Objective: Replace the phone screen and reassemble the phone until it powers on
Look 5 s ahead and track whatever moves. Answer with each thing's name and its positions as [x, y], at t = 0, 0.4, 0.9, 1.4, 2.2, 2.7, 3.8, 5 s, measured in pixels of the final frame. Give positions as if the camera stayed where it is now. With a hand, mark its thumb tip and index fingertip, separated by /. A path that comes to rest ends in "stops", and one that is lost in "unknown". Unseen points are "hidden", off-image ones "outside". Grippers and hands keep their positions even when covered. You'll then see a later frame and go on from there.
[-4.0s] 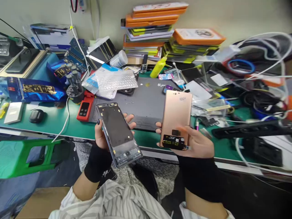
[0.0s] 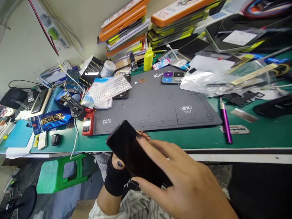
dark phone chassis: [128, 159] [120, 145] [128, 146] [129, 145] [139, 140] [146, 137] [152, 138] [154, 150]
phone screen with copper-colored back: [137, 158] [123, 142] [129, 144] [131, 143] [140, 137] [149, 135] [156, 136] [164, 140]
left hand: [120, 158]/[136, 134] [101, 128]/[123, 120] [109, 132]/[133, 122] [110, 129]/[135, 123] [128, 129]/[139, 125] [143, 128]/[147, 128] [153, 131]/[153, 130] [152, 139]/[157, 134]
right hand: [141, 168]/[139, 137] [168, 157]/[152, 158] [154, 165]/[159, 174] [159, 161]/[160, 174] [165, 168]/[165, 151] [168, 173]/[171, 159] [176, 178]/[170, 149] [170, 181]/[160, 141]

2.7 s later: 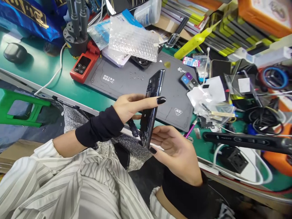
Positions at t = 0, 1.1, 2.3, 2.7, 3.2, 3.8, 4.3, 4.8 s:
dark phone chassis: [149, 111] [152, 114] [149, 124] [146, 120] [143, 120] [146, 115] [149, 116] [144, 124]
phone screen with copper-colored back: [155, 109] [158, 114] [160, 120] [164, 121] [162, 123] [172, 116] [159, 117] [149, 121]
left hand: [165, 98]/[153, 103] [171, 106]/[157, 108] [162, 114]/[157, 113] [155, 109]/[151, 112] [148, 112]/[150, 105] [154, 104]/[151, 102] [159, 108]/[153, 105] [151, 110]/[152, 102]
right hand: [149, 145]/[155, 136] [147, 149]/[155, 129] [144, 150]/[153, 120] [160, 153]/[154, 121] [155, 152]/[166, 120] [157, 150]/[173, 118] [148, 149]/[161, 118] [145, 146]/[156, 117]

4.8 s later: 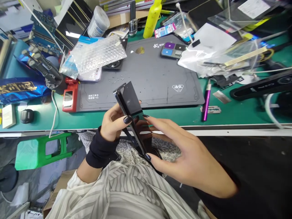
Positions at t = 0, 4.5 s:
dark phone chassis: [134, 131] [134, 141]
phone screen with copper-colored back: [139, 125] [136, 136]
left hand: [130, 118]/[135, 104] [128, 131]/[131, 110]
right hand: [151, 149]/[143, 117] [156, 153]/[138, 133]

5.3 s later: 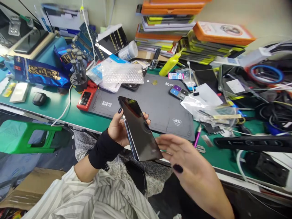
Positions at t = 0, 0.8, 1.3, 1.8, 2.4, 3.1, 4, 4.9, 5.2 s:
dark phone chassis: [135, 131] [150, 123] [151, 124] [146, 124] [145, 122] [136, 116] [129, 122] [135, 125] [135, 126]
phone screen with copper-colored back: [138, 128] [151, 120] [151, 121] [148, 121] [148, 120] [138, 113] [132, 118] [137, 123] [137, 124]
left hand: [124, 109]/[145, 115] [127, 105]/[145, 113] [130, 106]/[145, 113] [135, 105]/[143, 108] [142, 106]/[141, 110] [138, 114]/[131, 107] [109, 99]/[134, 102] [116, 102]/[142, 105] [119, 105]/[142, 106]
right hand: [173, 160]/[161, 136] [178, 136]/[170, 147] [180, 141]/[175, 152] [180, 145]/[163, 156] [175, 155]/[162, 151] [163, 139]/[169, 136] [168, 137]/[147, 143] [158, 148]/[146, 153] [146, 157]/[140, 157]

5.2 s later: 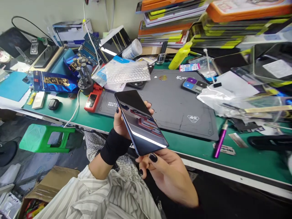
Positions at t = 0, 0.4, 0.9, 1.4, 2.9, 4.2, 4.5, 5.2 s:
dark phone chassis: [137, 125] [138, 125] [139, 126] [140, 128] [139, 152] hidden hidden [146, 174]
phone screen with copper-colored back: [140, 122] [140, 123] [141, 123] [142, 125] [140, 150] [146, 184] [144, 180] [145, 176]
left hand: [120, 104]/[146, 104] [121, 105]/[147, 105] [122, 107]/[147, 105] [123, 111]/[149, 107] [132, 163]/[150, 130] [141, 167]/[142, 162] [138, 162]/[143, 160] [138, 166]/[130, 153]
right hand: [150, 155]/[144, 156] [154, 157]/[145, 153] [154, 157]/[145, 156] [155, 160]/[148, 163] [176, 181]/[156, 184] unknown

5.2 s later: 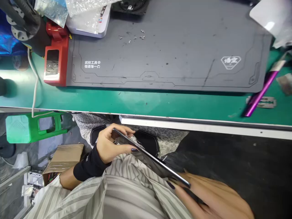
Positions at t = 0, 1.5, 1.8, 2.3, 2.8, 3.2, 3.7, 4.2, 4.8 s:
dark phone chassis: [150, 157] [174, 176] [171, 170] [159, 167] [157, 165] [156, 165] [156, 165] [154, 165] [157, 182]
phone screen with copper-colored back: [148, 161] [174, 180] [171, 173] [154, 175] [153, 173] [153, 173] [152, 173] [151, 172] [156, 186]
left hand: [138, 151]/[126, 135] [178, 184]/[183, 181] [172, 176]/[175, 171] [160, 167]/[159, 162] [159, 165]/[158, 163] [157, 164]/[159, 161] [158, 166]/[157, 161] [153, 170]/[153, 164] [155, 188]/[157, 178]
right hand: [180, 181]/[173, 186] [186, 178]/[195, 196] [187, 180]/[188, 190] [172, 172]/[175, 183] [169, 170]/[170, 180] [166, 167]/[163, 172] [166, 169]/[163, 173] [166, 170]/[162, 174] [170, 187]/[167, 195]

